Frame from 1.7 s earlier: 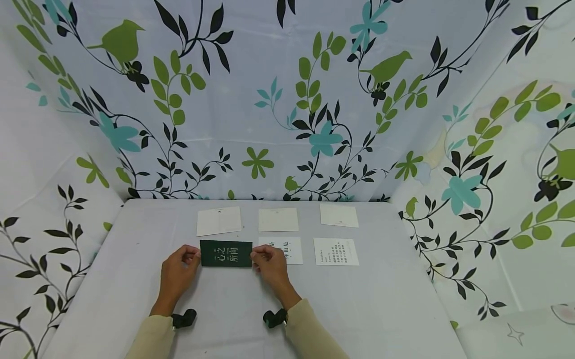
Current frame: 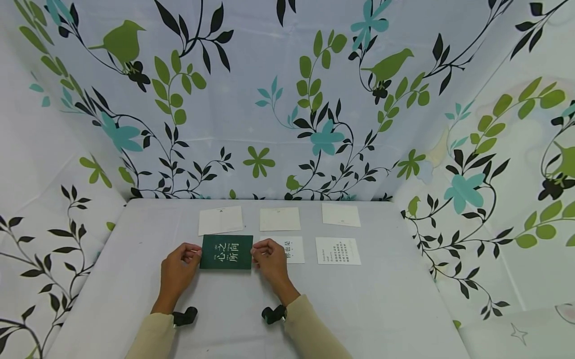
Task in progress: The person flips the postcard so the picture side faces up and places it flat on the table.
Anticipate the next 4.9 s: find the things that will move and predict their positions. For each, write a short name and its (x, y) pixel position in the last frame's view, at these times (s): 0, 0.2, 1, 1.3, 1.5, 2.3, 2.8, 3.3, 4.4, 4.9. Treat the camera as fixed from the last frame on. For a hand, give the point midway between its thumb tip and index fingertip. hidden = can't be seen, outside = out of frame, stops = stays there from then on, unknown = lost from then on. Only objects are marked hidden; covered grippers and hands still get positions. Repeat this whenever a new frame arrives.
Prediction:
left hand: (196, 250) (197, 250) (202, 252) (205, 253) (205, 253) (208, 256) (210, 255) (210, 255) (204, 259) (201, 260)

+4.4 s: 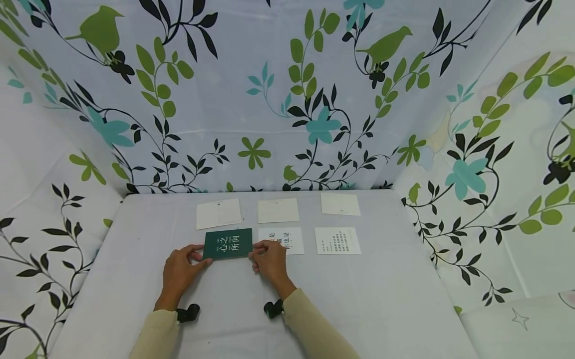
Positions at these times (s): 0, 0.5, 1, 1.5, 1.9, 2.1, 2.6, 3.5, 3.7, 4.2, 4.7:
left hand: (202, 254) (200, 255) (196, 246) (195, 238) (194, 233) (193, 232) (194, 229) (194, 222) stops
right hand: (247, 251) (246, 252) (247, 245) (245, 237) (242, 232) (241, 230) (240, 224) (235, 214) stops

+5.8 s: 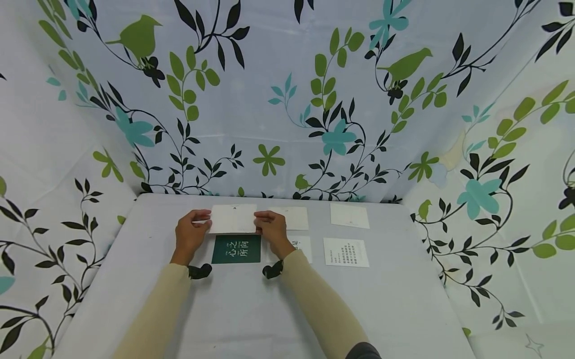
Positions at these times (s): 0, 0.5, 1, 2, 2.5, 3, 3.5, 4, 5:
left hand: (205, 215) (205, 217) (205, 218) (206, 213) (208, 212) (210, 215) (210, 218) (211, 221) (220, 218)
right hand: (250, 218) (251, 216) (253, 216) (255, 213) (257, 213) (255, 216) (255, 221) (255, 223) (264, 219)

